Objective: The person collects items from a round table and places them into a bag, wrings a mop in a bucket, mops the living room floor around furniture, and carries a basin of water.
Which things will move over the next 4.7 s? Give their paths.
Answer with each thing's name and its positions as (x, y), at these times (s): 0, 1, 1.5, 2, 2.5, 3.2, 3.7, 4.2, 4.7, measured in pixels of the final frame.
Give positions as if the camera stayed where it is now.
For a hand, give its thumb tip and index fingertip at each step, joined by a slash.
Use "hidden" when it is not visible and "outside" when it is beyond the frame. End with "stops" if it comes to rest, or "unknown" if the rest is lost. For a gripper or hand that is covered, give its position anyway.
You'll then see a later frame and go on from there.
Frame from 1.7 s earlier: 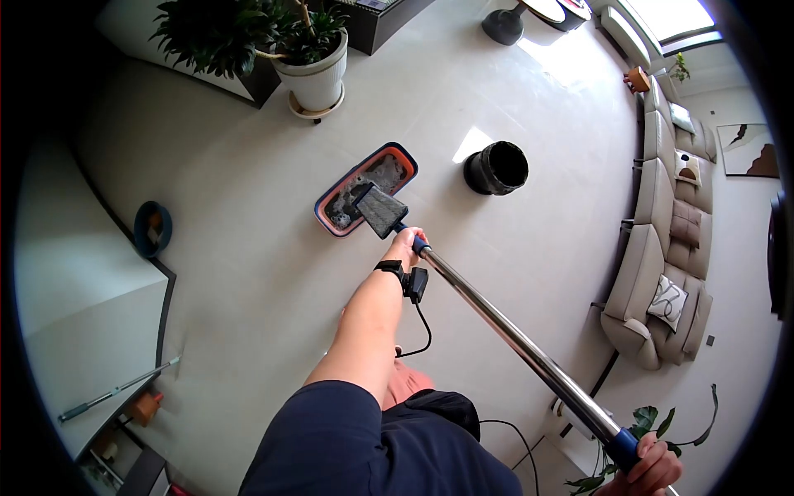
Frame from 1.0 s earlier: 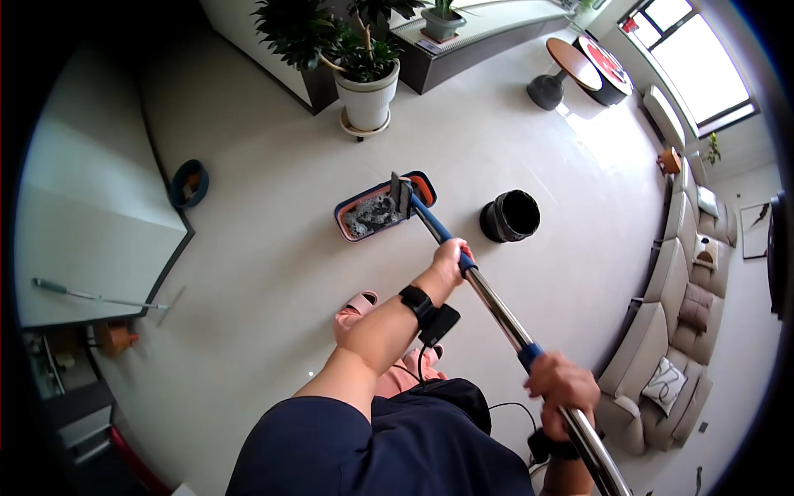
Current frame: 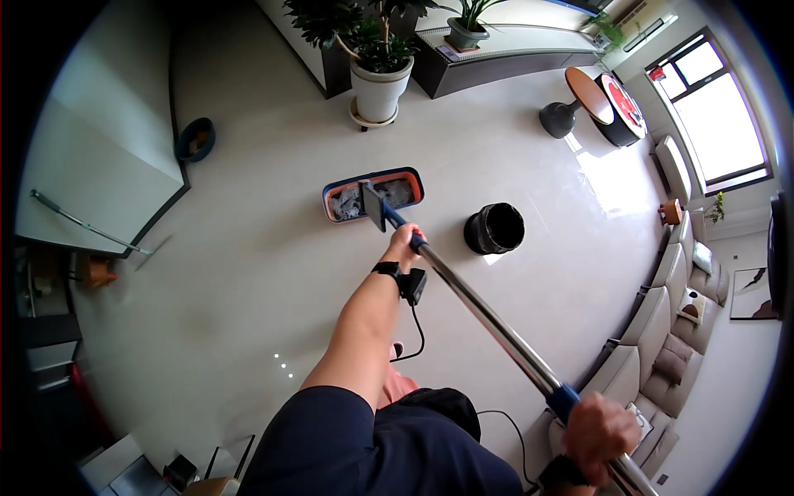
blue flat mop with steel pole: (459, 288) (447, 239) (447, 247) (416, 254) (415, 240) (429, 244) (423, 244) (448, 251) (440, 238)
left hand: (417, 222)/(415, 225) (430, 206)/(429, 212) (432, 211)/(430, 217) (389, 210)/(387, 213) (392, 203)/(389, 206) (423, 213)/(421, 218) (401, 206)/(398, 209) (441, 221)/(440, 229) (426, 202)/(422, 206)
right hand: (585, 457)/(593, 453) (555, 348)/(546, 361) (508, 325)/(520, 328) (571, 450)/(578, 441) (566, 453)/(573, 436) (501, 365)/(523, 362) (596, 479)/(604, 469) (485, 328)/(500, 334) (554, 391)/(561, 400)

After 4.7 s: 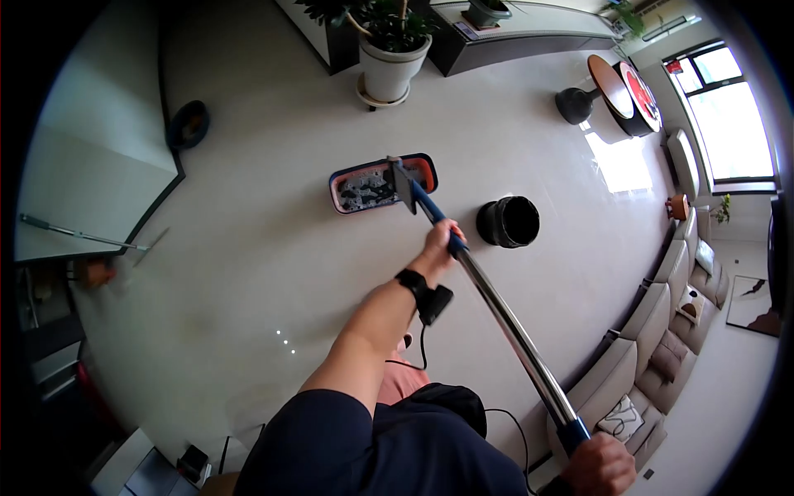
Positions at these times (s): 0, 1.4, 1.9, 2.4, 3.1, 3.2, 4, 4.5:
blue flat mop with steel pole: (488, 295) (514, 301) (531, 310) (495, 296) (502, 292) (508, 292) (560, 370) (635, 385)
left hand: (455, 219)/(452, 223) (479, 233)/(477, 239) (505, 246)/(504, 253) (449, 210)/(446, 213) (453, 207)/(450, 210) (464, 216)/(461, 220) (548, 309)/(545, 314) (635, 342)/(631, 342)
right hand: (586, 495)/(587, 489) (611, 487)/(607, 483) (588, 451)/(593, 440) outside outside outside (579, 430)/(586, 418) (629, 437)/(635, 430)

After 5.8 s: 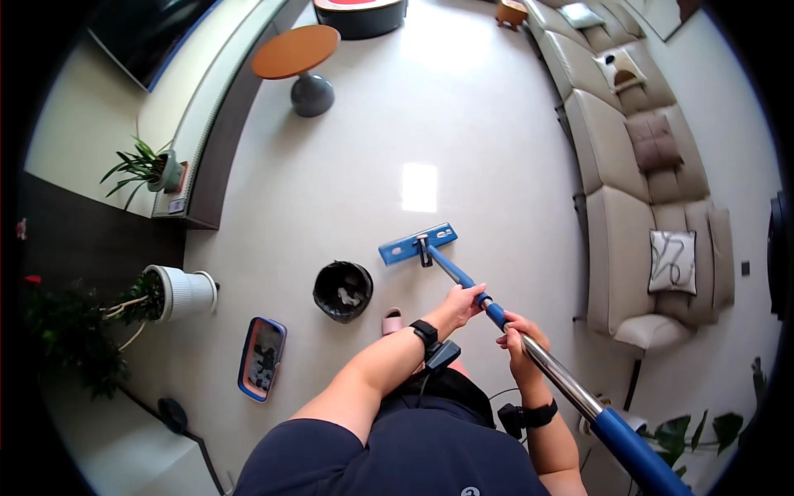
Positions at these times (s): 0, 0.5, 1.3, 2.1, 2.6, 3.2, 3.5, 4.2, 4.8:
blue flat mop with steel pole: (486, 304) (398, 126) (345, 101) (312, 93) (294, 89) (348, 18) outside outside outside
left hand: (482, 282)/(479, 285) (388, 144)/(386, 144) (191, 187)/(191, 197) unknown
right hand: (511, 328)/(508, 322) (434, 128)/(432, 127) (408, 48)/(408, 51) unknown

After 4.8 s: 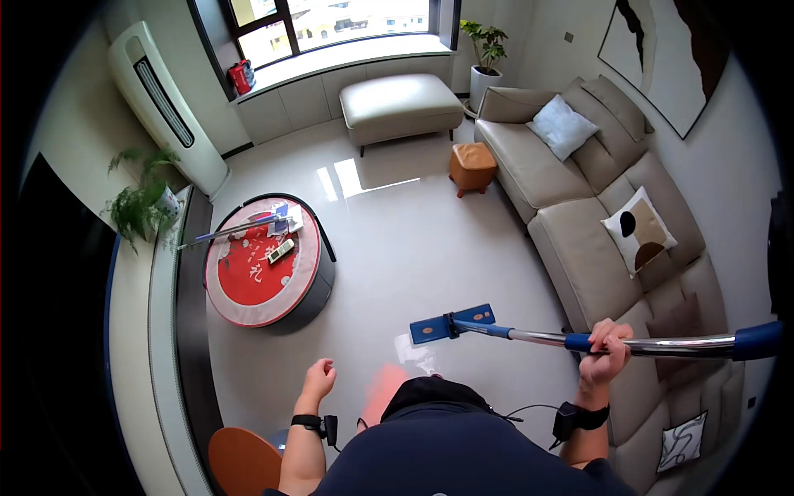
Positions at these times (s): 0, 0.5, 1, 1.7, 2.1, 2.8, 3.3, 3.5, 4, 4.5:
blue flat mop with steel pole: (543, 337) (441, 113) (438, 57) (450, 39) (463, 48) (479, 75) (480, 82) (480, 85) (481, 78) (483, 53)
left hand: (333, 366)/(332, 359) (319, 215)/(317, 214) (360, 120)/(359, 119) (405, 76)/(405, 77) (433, 79)/(434, 81) (456, 93)/(455, 94) unknown
right hand: (612, 335)/(611, 341) (487, 96)/(491, 103) (461, 50)/(463, 53) (457, 37)/(459, 37) (465, 46)/(466, 45) (488, 45)/(486, 48) unknown

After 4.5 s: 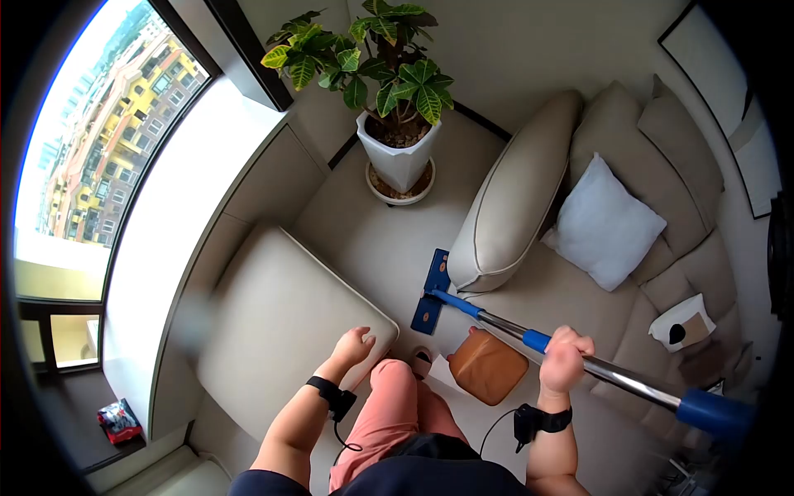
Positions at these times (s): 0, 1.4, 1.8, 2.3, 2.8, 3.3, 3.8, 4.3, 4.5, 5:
blue flat mop with steel pole: (511, 329) (502, 336) (513, 245) (508, 180) (496, 177) (400, 273) (394, 314) (416, 247) (399, 251) (439, 187)
left hand: (375, 336)/(369, 328) (497, 281)/(494, 284) (510, 230)/(505, 236) (512, 201)/(505, 210) (500, 205)/(495, 215) (437, 261)/(433, 265) (427, 308)/(425, 311) (437, 265)/(432, 258) (417, 279)/(412, 271) (448, 209)/(445, 185)
right hand: (569, 344)/(569, 349) (528, 420)/(529, 414) (558, 280)/(559, 268) (562, 168)/(568, 173) (536, 159)/(542, 183) (358, 329)/(356, 325) (289, 471)/(316, 463) (332, 358)/(358, 353) (317, 362)/(339, 359) (396, 240)/(410, 229)

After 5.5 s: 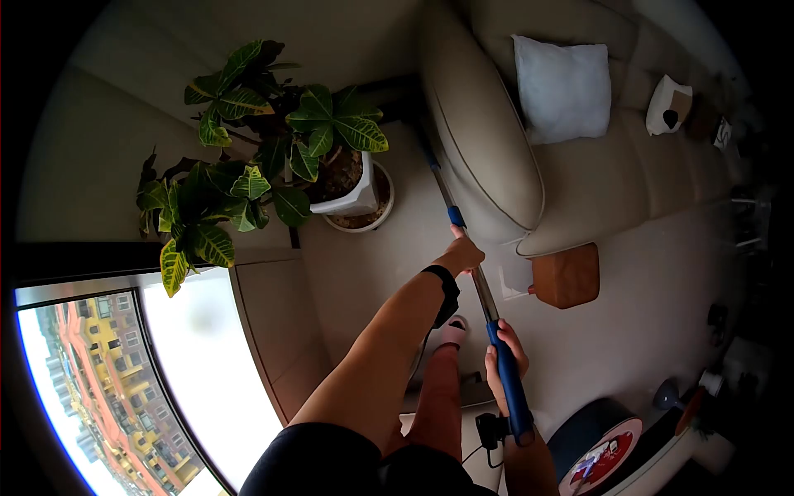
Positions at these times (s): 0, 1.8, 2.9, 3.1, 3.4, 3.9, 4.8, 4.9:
blue flat mop with steel pole: (459, 226) (492, 215) (504, 77) (508, 64) (507, 31) (504, 5) (562, 84) (576, 96)
croton plant in white angular pot: (333, 180) (324, 174) (322, 173) (322, 173) (322, 173) (321, 148) outside outside
left hand: (476, 258)/(459, 226) (322, 196)/(329, 204) (329, 235)/(323, 240) (327, 237)/(322, 243) (323, 237)/(319, 244) (332, 237)/(330, 240) (553, 144)/(553, 148) (564, 164)/(559, 162)
right hand: (493, 345)/(501, 331) (711, 424)/(698, 416) unknown

